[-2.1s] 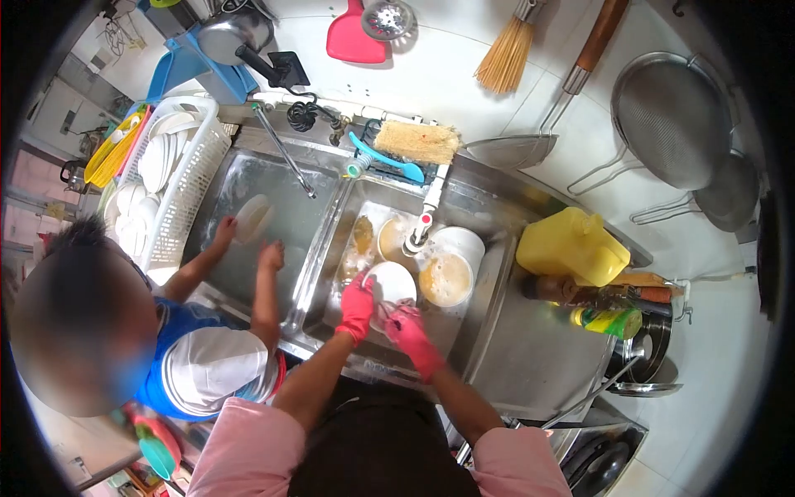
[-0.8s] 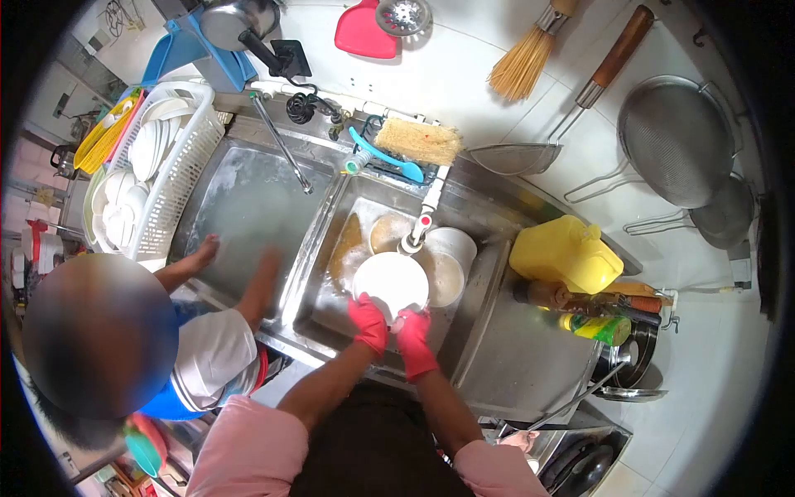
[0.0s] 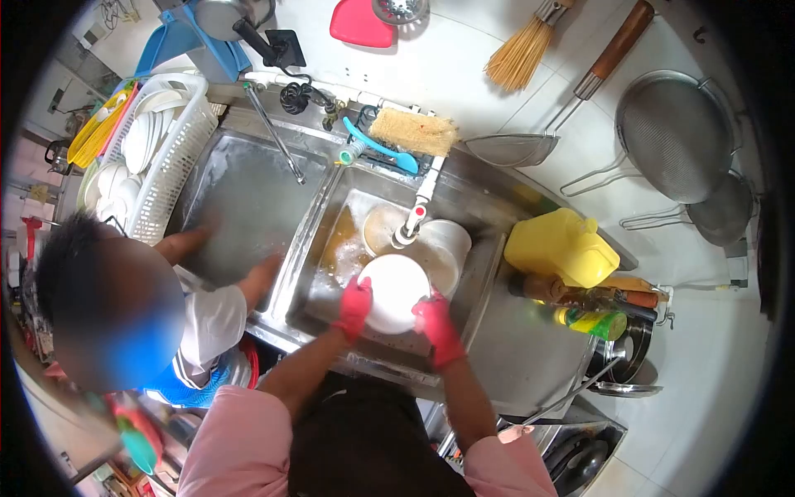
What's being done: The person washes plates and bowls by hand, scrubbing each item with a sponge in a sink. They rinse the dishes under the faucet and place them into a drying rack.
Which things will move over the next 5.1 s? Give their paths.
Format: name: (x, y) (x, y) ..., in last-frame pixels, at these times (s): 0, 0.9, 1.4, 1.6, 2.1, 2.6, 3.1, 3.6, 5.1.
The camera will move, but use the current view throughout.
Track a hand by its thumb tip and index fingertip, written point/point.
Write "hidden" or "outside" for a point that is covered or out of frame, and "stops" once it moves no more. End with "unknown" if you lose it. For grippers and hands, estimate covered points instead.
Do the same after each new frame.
white plate: (394, 293) (384, 284) (308, 216) (281, 190) (273, 182) (273, 182) (273, 182) hidden hidden
white shallow dish: (385, 230) (385, 230) (385, 230) (385, 230) (385, 230) (385, 230) (355, 267) (374, 275) (384, 310)
soapy dish sponge: (424, 307) (406, 303) (396, 300) (400, 309) (408, 314) (424, 335) (415, 319) (362, 262) (377, 278)
left hand: (368, 282)/(361, 278) (380, 296)/(384, 301) (301, 247)/(312, 243) (276, 204)/(290, 207) (341, 231)/(344, 230) (347, 259)/(341, 260) (347, 285)/(343, 279) (361, 269)/(349, 268) (379, 287)/(375, 281)
right hand: (416, 304)/(416, 287) (396, 292)/(391, 287) (414, 292)/(399, 284) (417, 300)/(401, 295) (424, 302)/(411, 297) (435, 320)/(426, 319) (428, 309)/(416, 304) (357, 273)/(357, 258) (376, 283)/(372, 266)

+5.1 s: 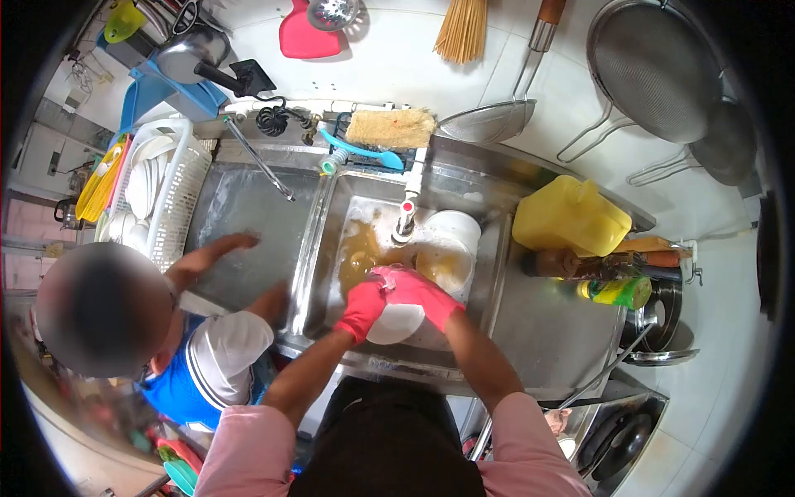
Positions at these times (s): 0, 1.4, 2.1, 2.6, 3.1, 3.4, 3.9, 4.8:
white shallow dish: (394, 311) (406, 282) (382, 286) (362, 275) (289, 215) (285, 214) (255, 198) hidden
soapy dish sponge: (384, 280) hidden (396, 313) (385, 303) (411, 309) (418, 315) (448, 322) (464, 330)
left hand: (388, 288)/(385, 283) (377, 286)/(374, 285) (383, 302)/(390, 305) (354, 289)/(360, 296) (281, 234)/(290, 232) (291, 215)/(299, 215) (419, 269)/(413, 267) (426, 273)/(418, 272)
right hand: (384, 285)/(378, 269) (417, 310)/(415, 311) (412, 291)/(397, 280) (393, 295)/(379, 289) (423, 300)/(413, 291) (432, 303)/(423, 294) (461, 314)/(452, 306) (477, 323)/(469, 313)

